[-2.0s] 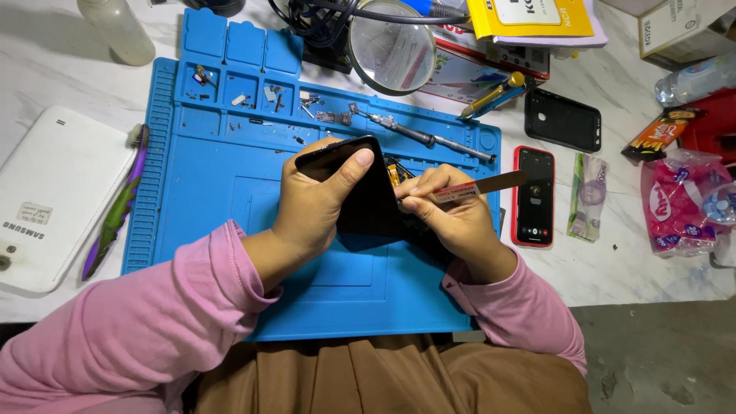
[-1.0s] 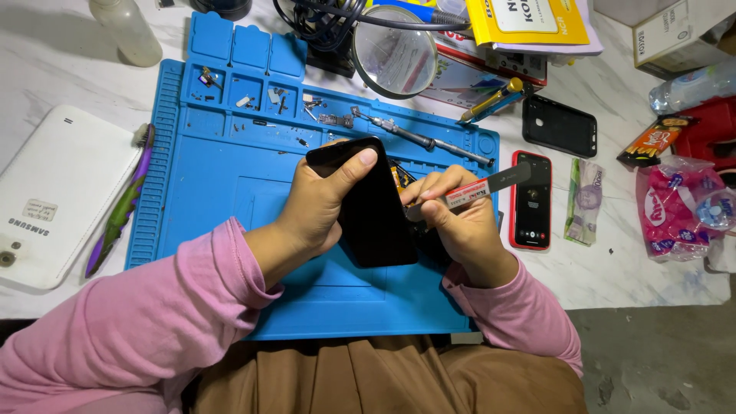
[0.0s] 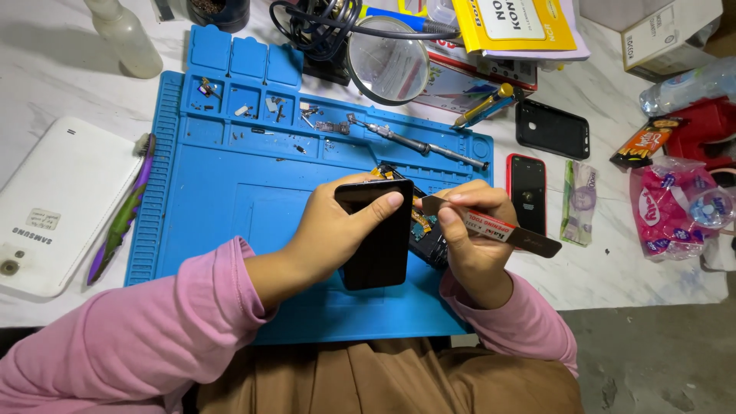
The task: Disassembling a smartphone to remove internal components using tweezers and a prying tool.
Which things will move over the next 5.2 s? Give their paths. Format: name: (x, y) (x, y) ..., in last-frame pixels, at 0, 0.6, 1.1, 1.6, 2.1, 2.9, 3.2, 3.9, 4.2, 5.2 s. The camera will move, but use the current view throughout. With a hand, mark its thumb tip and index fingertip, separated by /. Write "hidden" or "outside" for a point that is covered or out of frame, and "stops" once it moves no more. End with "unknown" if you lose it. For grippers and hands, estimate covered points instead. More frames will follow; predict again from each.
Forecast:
black phone screen panel: (377, 235) (376, 230) (375, 230) (379, 228) (380, 234) (375, 226) (377, 222) (330, 184) (333, 175) (345, 196)
flat metal prying tool: (490, 227) (474, 232) (469, 236) (458, 253) (466, 251) (454, 233) (495, 183) (458, 149) (448, 140) (472, 167)
left hand: (406, 193)/(401, 191) (403, 189)/(401, 184) (398, 188)/(393, 185) (395, 203)/(391, 167) (403, 210)/(402, 175) (388, 189)/(384, 171) (393, 188)/(390, 171) (356, 137)/(345, 135) (356, 128)/(347, 125) (350, 125)/(362, 129)
right hand: (442, 209)/(456, 203) (422, 208)/(434, 210) (418, 206)/(426, 213) (416, 210)/(421, 219) (421, 208)/(425, 216) (411, 208)/(414, 216) (470, 161)/(447, 165) (440, 144)/(427, 131) (433, 139)/(423, 132) (454, 152)/(436, 144)

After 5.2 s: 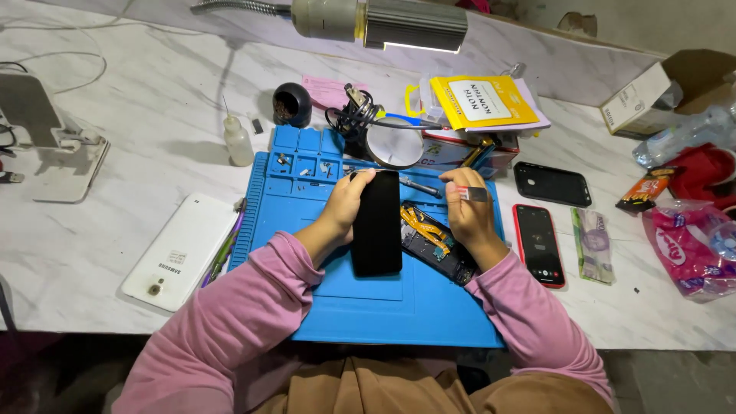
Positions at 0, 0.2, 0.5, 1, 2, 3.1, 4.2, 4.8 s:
black phone screen panel: (376, 223) (389, 229) (403, 230) (421, 235) (423, 247) (429, 242) stops
flat metal prying tool: (469, 193) (471, 197) (473, 219) (466, 277) (503, 231) (490, 238) (483, 249) (480, 254)
left hand: (378, 170)/(386, 174) (378, 181)/(393, 182) (388, 186)/(417, 187) (406, 213)/(447, 207) (416, 206)/(455, 226) (418, 210)/(454, 232) (414, 205)/(455, 225) (414, 205)/(457, 223)
right hand: (452, 182)/(441, 180) (457, 183)/(446, 181) (448, 198)/(452, 194) (442, 245)/(437, 240) (460, 226)/(459, 223) (455, 220)/(448, 222) (449, 223)/(448, 230) (442, 227)/(440, 230)

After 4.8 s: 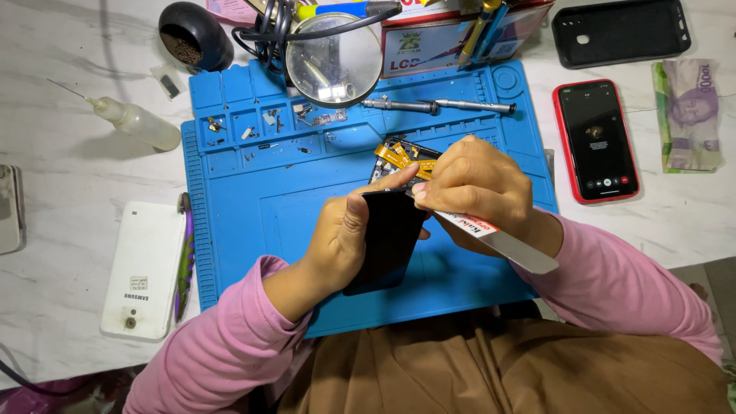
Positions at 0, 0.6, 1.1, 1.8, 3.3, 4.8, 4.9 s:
black phone screen panel: (388, 239) (385, 235) (388, 238) (393, 239) (394, 260) (371, 204) (370, 204)
flat metal prying tool: (483, 230) (501, 209) (507, 233) (499, 242) (484, 306) (473, 188) (472, 188)
left hand: (351, 187)/(438, 189) (344, 188)/(432, 187) (363, 202)/(435, 205) (375, 206)/(437, 212) (382, 237)/(435, 225) (336, 152)/(373, 144) (338, 152)/(371, 144)
right hand: (417, 197)/(414, 202) (430, 197)/(429, 198) (423, 214)/(421, 213) (418, 215)/(414, 216) (402, 252)/(402, 255) (415, 170)/(422, 169) (414, 173)/(423, 172)

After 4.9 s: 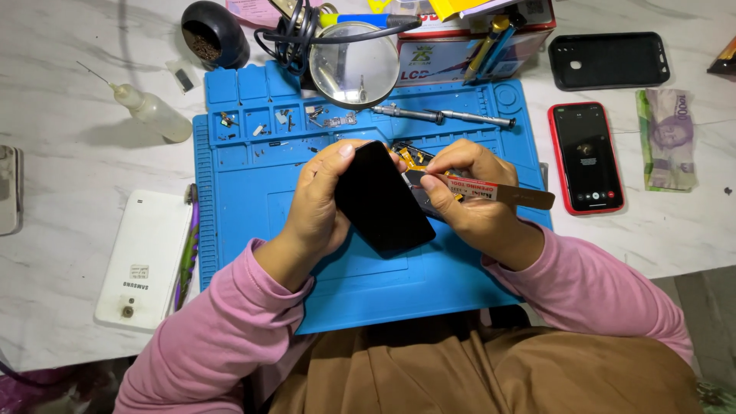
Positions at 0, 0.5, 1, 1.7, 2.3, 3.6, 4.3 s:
black phone screen panel: (382, 201) (381, 201) (381, 201) (382, 207) (379, 215) (371, 205) (378, 219)
flat metal prying tool: (478, 190) (474, 196) (472, 202) (471, 218) (457, 231) (464, 187) (463, 187)
left hand: (355, 149)/(386, 144) (353, 150)/(383, 148) (351, 151)/(384, 150) (351, 162)/(386, 161) (360, 183)/(390, 178) (332, 161)/(365, 161) (338, 176)/(377, 180)
right hand: (425, 173)/(433, 173) (420, 179)/(429, 181) (415, 180)/(423, 184) (412, 184)/(421, 194) (413, 196)/(419, 203) (408, 183)/(417, 188) (408, 222)/(412, 217)

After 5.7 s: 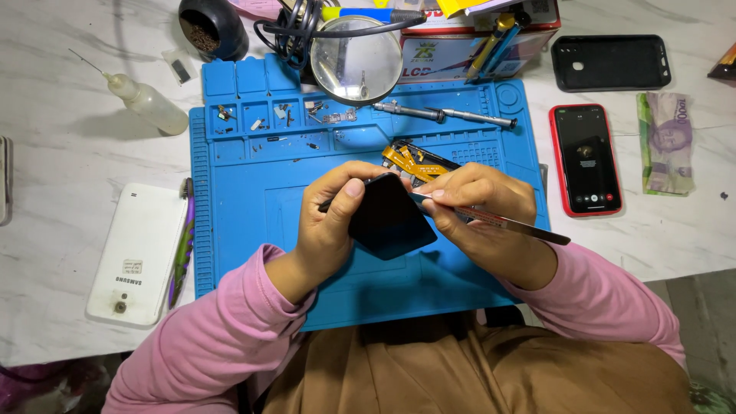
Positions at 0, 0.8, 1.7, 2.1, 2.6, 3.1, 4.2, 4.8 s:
black phone screen panel: (388, 217) (378, 225) (379, 227) (377, 222) (371, 211) (374, 208) (382, 224) (386, 231)
flat metal prying tool: (491, 219) (471, 265) (463, 270) (451, 258) (436, 219) (460, 188) (501, 203) (492, 217)
left hand: (363, 180)/(401, 177) (363, 221)/(393, 200) (360, 221)/(390, 203) (349, 211)/(379, 195) (326, 169)/(357, 163) (322, 159)/(356, 154) (354, 172)/(382, 166) (370, 182)/(398, 178)
right hand: (421, 201)/(431, 203) (418, 213)/(417, 226) (415, 214)/(415, 224) (407, 211)/(409, 218) (403, 198)/(411, 206) (415, 196)/(419, 197) (441, 196)/(452, 190) (433, 201)/(449, 202)

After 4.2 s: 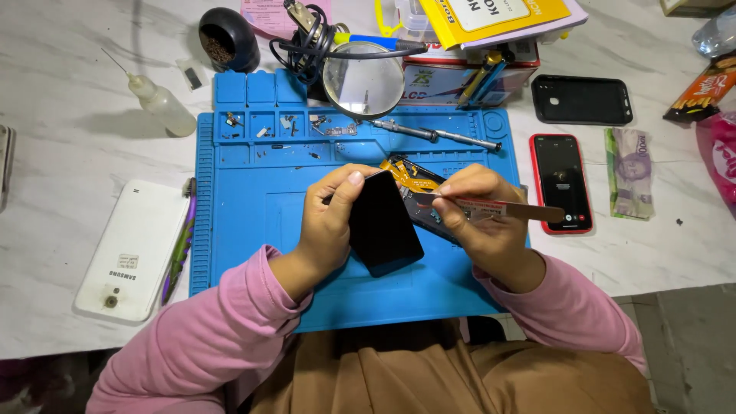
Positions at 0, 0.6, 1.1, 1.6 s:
flat metal prying tool: (490, 209) (482, 221) (478, 222) (479, 227)
left hand: (360, 175)/(384, 172) (374, 184)/(398, 182) (370, 186)/(396, 184) (371, 191)/(393, 188)
right hand: (437, 201)/(447, 196) (429, 206)/(444, 207) (427, 205)/(441, 206) (428, 209)/(449, 212)

